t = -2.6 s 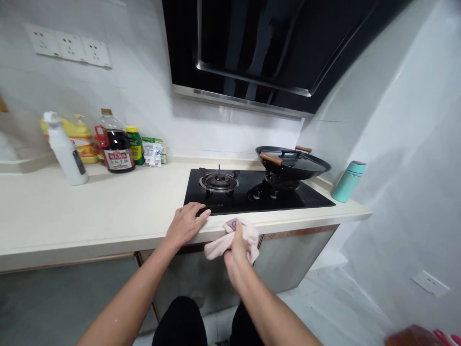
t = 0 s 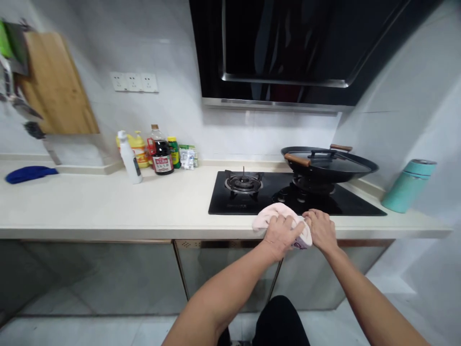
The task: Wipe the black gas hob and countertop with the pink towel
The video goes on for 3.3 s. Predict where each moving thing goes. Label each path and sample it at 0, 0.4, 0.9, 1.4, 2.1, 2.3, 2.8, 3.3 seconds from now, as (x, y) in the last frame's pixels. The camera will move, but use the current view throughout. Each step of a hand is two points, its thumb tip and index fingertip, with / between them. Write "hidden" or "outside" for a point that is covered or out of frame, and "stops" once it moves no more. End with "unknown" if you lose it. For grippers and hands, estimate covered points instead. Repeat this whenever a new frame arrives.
pink towel: (281, 223) (207, 226) (195, 227) (274, 223) (163, 226) (152, 231) (203, 235) (196, 210)
left hand: (295, 247)/(303, 224) (212, 238)/(218, 223) (195, 236)/(203, 220) (280, 231)/(292, 223) (159, 233)/(171, 221) (152, 247)/(160, 220) (208, 234)/(216, 216) (199, 196)/(199, 192)
right hand: (308, 218)/(303, 217) (309, 222)/(305, 218) (307, 221)/(303, 217) (310, 222)/(305, 217) (311, 224)/(306, 220) (310, 225)/(305, 221) (283, 210)/(280, 212) (275, 213)/(275, 213)

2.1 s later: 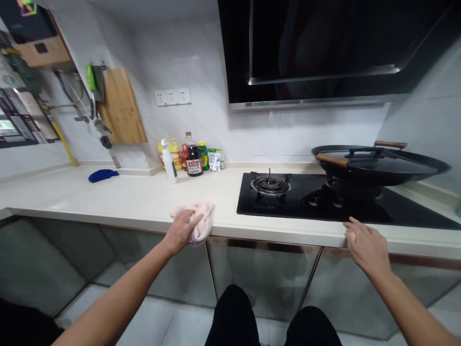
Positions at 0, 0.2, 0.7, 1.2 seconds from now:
pink towel: (197, 221) (188, 224) (232, 231) (225, 208)
left hand: (194, 226)/(203, 217) (188, 238)/(194, 215) (237, 231)/(244, 214) (227, 195)/(227, 191)
right hand: (351, 230)/(344, 225) (349, 231)/(343, 226) (315, 212)/(312, 214) (306, 215)/(305, 215)

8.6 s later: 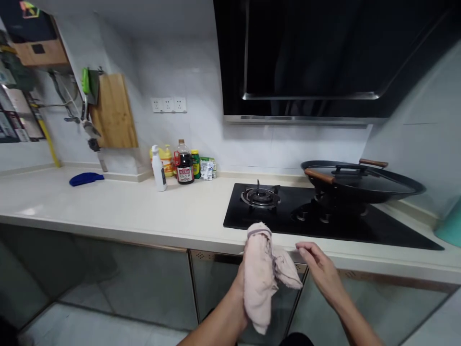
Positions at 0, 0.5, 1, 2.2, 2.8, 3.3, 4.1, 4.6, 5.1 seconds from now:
pink towel: hidden (256, 277) (259, 290) (259, 230) (230, 227) (246, 223) (272, 217) (327, 228) (341, 216)
right hand: (304, 248)/(298, 248) (278, 260)/(271, 259) unknown

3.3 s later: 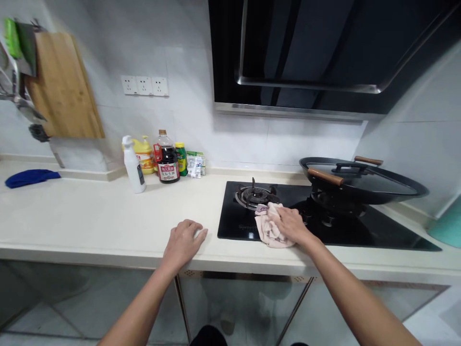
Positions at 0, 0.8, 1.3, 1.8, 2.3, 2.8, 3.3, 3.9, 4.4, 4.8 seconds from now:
pink towel: (244, 231) (273, 222) (330, 232) (342, 217) (299, 198) (283, 189) (291, 209) (279, 218) (268, 221) (266, 235)

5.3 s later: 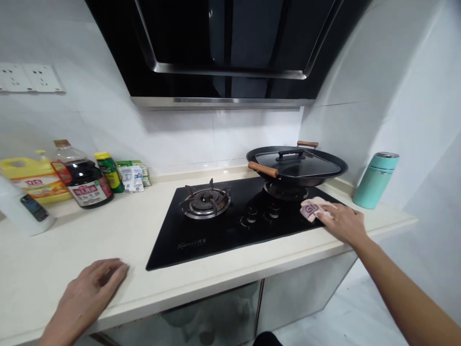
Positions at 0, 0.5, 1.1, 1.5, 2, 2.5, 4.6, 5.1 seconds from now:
pink towel: (317, 210) (285, 235) (145, 299) (146, 309) (168, 296) (277, 263) (363, 218) (284, 239)
right hand: (320, 212)/(321, 207) (288, 243)/(291, 236) outside/(133, 334) (137, 330)/(125, 306) (156, 308)/(153, 301) (279, 274)/(273, 254) (361, 214)/(366, 204) (286, 242)/(287, 235)

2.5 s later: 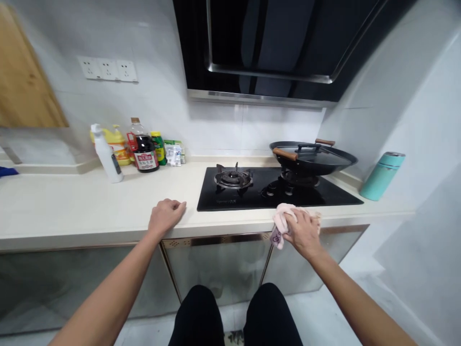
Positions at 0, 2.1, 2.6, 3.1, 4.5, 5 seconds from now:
pink towel: (287, 223) (364, 205) (295, 208) (248, 204) (274, 218) (313, 199)
right hand: (288, 231)/(285, 216) (363, 200)/(369, 194) (296, 209)/(298, 205) (251, 196)/(248, 192) (274, 232)/(273, 214) (309, 196)/(313, 190)

